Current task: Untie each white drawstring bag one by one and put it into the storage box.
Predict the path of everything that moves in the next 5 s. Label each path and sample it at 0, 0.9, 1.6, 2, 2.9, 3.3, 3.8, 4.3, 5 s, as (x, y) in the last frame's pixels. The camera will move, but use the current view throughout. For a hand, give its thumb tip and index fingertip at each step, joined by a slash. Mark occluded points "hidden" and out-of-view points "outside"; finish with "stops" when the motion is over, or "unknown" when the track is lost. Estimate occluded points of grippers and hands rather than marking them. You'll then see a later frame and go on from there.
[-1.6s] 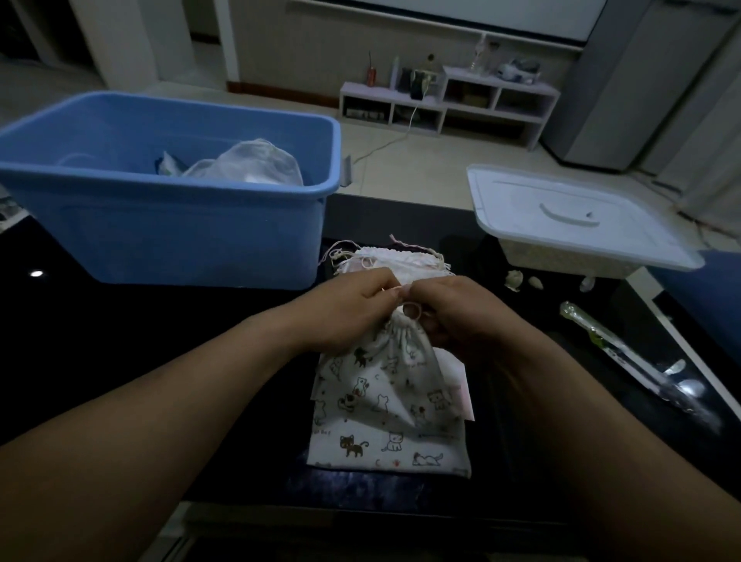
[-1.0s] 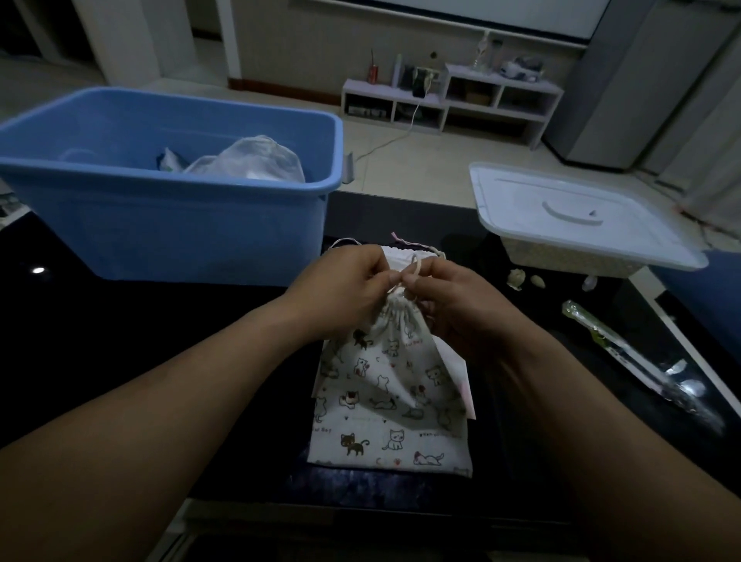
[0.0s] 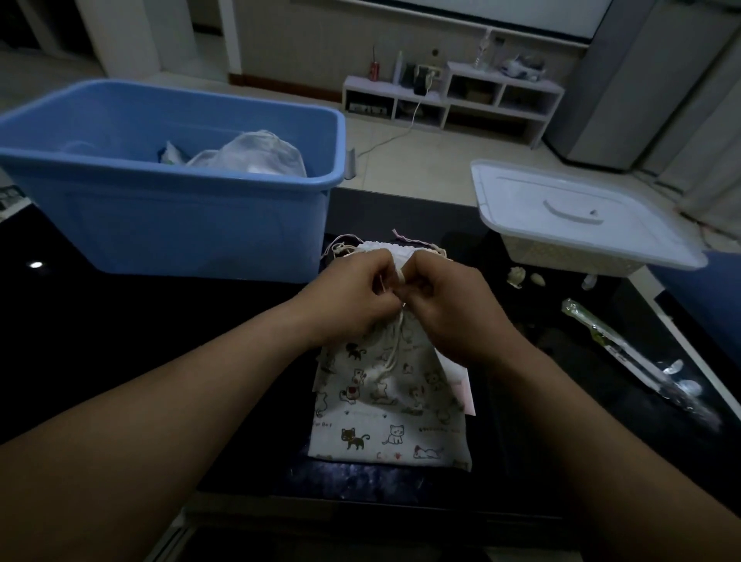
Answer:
cream cat-print drawstring bag: (390, 388) (390, 383) (393, 361) (391, 286) (248, 193) (191, 156) stops
translucent white drawstring bag with pink packet: hidden hidden hidden hidden (402, 323) (402, 323) (405, 320) (398, 322) (395, 370)
left hand: (395, 297)/(390, 294) (396, 282)/(386, 288) (384, 276)/(384, 291) (330, 196)/(339, 223) (145, 61)/(158, 57) (365, 310)/(354, 308) (369, 314)/(356, 314) (362, 319)/(367, 321) (360, 310)/(373, 315)
right hand: (399, 288)/(401, 292) (402, 277)/(405, 275) (439, 248)/(434, 254) (406, 212)/(388, 218) (272, 87)/(264, 91) (451, 309)/(451, 320) (440, 324)/(453, 332) (428, 317)/(441, 338) (426, 305)/(427, 321)

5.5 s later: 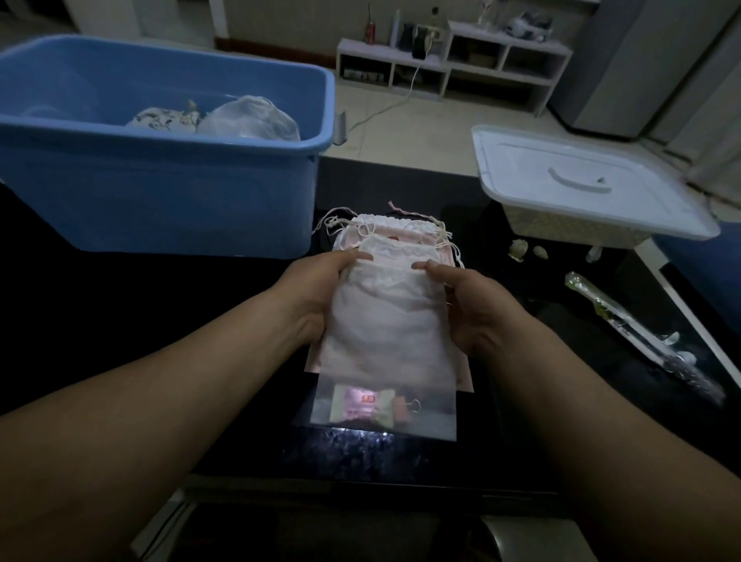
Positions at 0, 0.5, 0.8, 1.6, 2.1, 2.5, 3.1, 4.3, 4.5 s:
translucent white drawstring bag with pink packet: (387, 350) (400, 339) (400, 340) (392, 363) (389, 360) (387, 374) (388, 378) (406, 370) (416, 371)
left hand: (367, 261)/(378, 264) (323, 244)/(337, 254) (404, 224)/(407, 246) (381, 235)/(389, 250) (376, 232)/(383, 250) (395, 218)/(392, 239) (406, 258)/(395, 270) (397, 289)/(381, 295) (392, 288)/(393, 294)
right hand: (425, 269)/(412, 269) (470, 276)/(462, 278) (421, 206)/(406, 211) (396, 272)/(378, 278) (397, 270)/(388, 271) (388, 285)/(386, 298) (406, 288)/(400, 297) (403, 282)/(404, 281) (397, 281)/(396, 281)

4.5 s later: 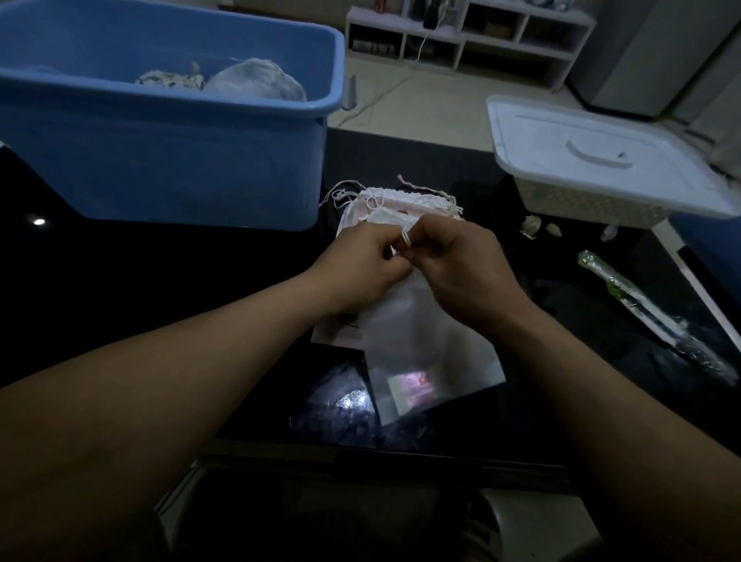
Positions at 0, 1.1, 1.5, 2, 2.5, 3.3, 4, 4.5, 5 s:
translucent white drawstring bag with pink packet: (423, 345) (404, 288) (376, 153) (254, 80) stops
translucent white drawstring bag with black cable: (405, 276) (405, 276) (405, 276) (405, 276) (405, 276) (413, 307) (388, 321) (388, 320) (398, 361)
left hand: (401, 261)/(402, 266) (382, 231)/(375, 246) (316, 84)/(333, 98) outside (396, 309)/(386, 276) (379, 268)/(356, 258) (373, 215)/(391, 222) (332, 208)/(335, 217) (420, 212)/(414, 246)
right hand: (407, 253)/(405, 252) (438, 216)/(434, 240) (416, 115)/(405, 145) (331, 26)/(336, 42) (430, 270)/(435, 273) (443, 271)/(456, 285) (435, 228)/(418, 239) (483, 237)/(466, 246) (434, 186)/(411, 199)

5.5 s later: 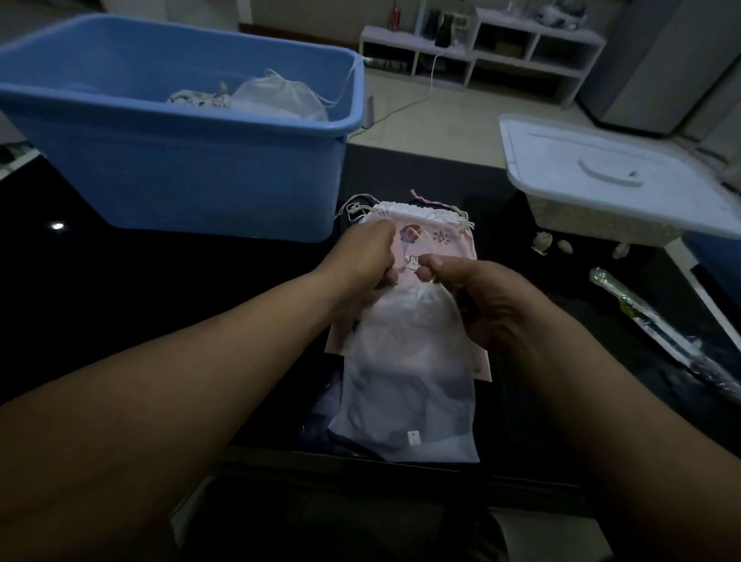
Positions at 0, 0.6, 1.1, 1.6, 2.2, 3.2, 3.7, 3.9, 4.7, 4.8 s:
translucent white drawstring bag with black cable: (406, 375) (385, 414) (383, 380) (385, 377) (382, 382) (397, 358) (395, 341) (398, 335) (388, 274) (384, 274)
left hand: (388, 237)/(395, 253) (414, 221)/(428, 243) (428, 267)/(408, 275) (420, 284)/(411, 282) (412, 279)/(410, 281) (390, 267)/(379, 281) (399, 266)/(382, 289) (390, 260)/(383, 280) (337, 257)/(344, 266) (340, 246)/(345, 256)
right hand: (419, 268)/(411, 269) (388, 290)/(388, 310) (426, 278)/(421, 288) (422, 277)/(423, 275) (417, 271)/(415, 277) (442, 275)/(434, 283) (424, 274)/(421, 291) (431, 273)/(420, 284) (393, 263)/(381, 276) (389, 279)/(382, 287)

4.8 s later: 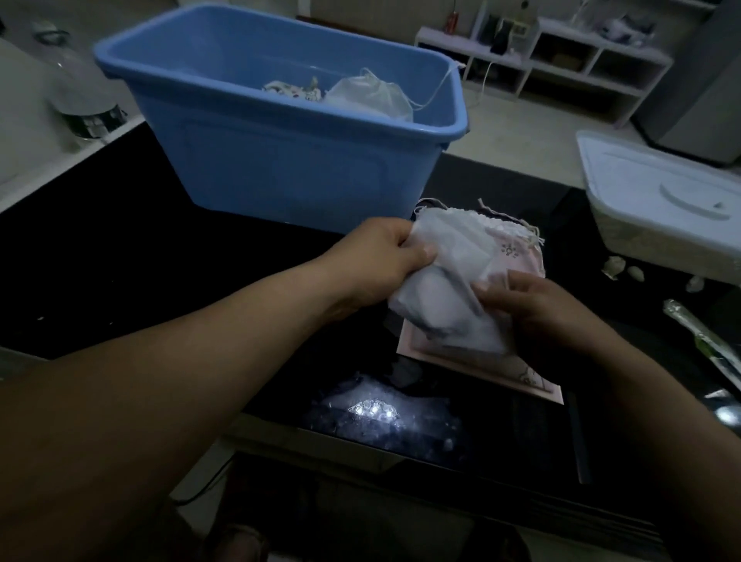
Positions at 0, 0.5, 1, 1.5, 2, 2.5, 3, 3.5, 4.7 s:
translucent white drawstring bag with black cable: (452, 280) (396, 13) (326, 86) stops
pink strawberry-print drawstring bag: (519, 257) (519, 257) (519, 257) (495, 307) (488, 347) (475, 355) (471, 347) (487, 373) (490, 380)
left hand: (429, 250)/(430, 260) outside (447, 66)/(450, 83) (446, 312)/(433, 299) (452, 298)/(441, 308) (446, 277)/(447, 281) (454, 231)/(465, 244) (483, 214)/(478, 243) (517, 213)/(506, 260)
right hand: (474, 288)/(467, 295) (421, 25)/(421, 33) (500, 58)/(488, 77) (522, 323)/(531, 327) (529, 319)/(530, 333) (529, 270)/(519, 293) (531, 263)/(515, 274) (593, 257)/(590, 274) (518, 280)/(501, 284)

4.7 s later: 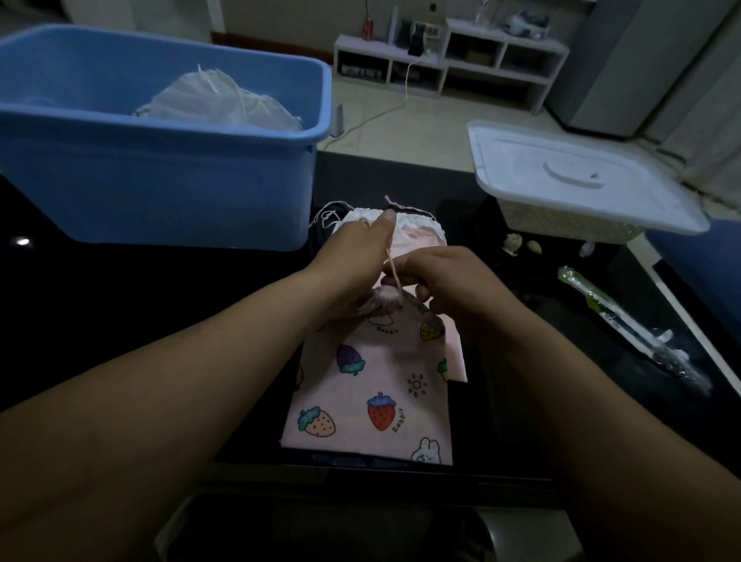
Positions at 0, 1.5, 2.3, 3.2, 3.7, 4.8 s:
pink strawberry-print drawstring bag: (372, 373) (367, 382) (367, 384) (365, 387) (372, 401) (391, 362)
left hand: (392, 206)/(386, 253) (408, 241)/(414, 246) (388, 274)/(385, 284) (385, 276)/(379, 278) (384, 277)/(379, 282) (373, 268)/(380, 288)
right hand: (401, 270)/(388, 277) (401, 264)/(394, 281) (398, 273)/(397, 275) (389, 267)/(388, 268) (391, 265)/(392, 267) (421, 257)/(411, 280)

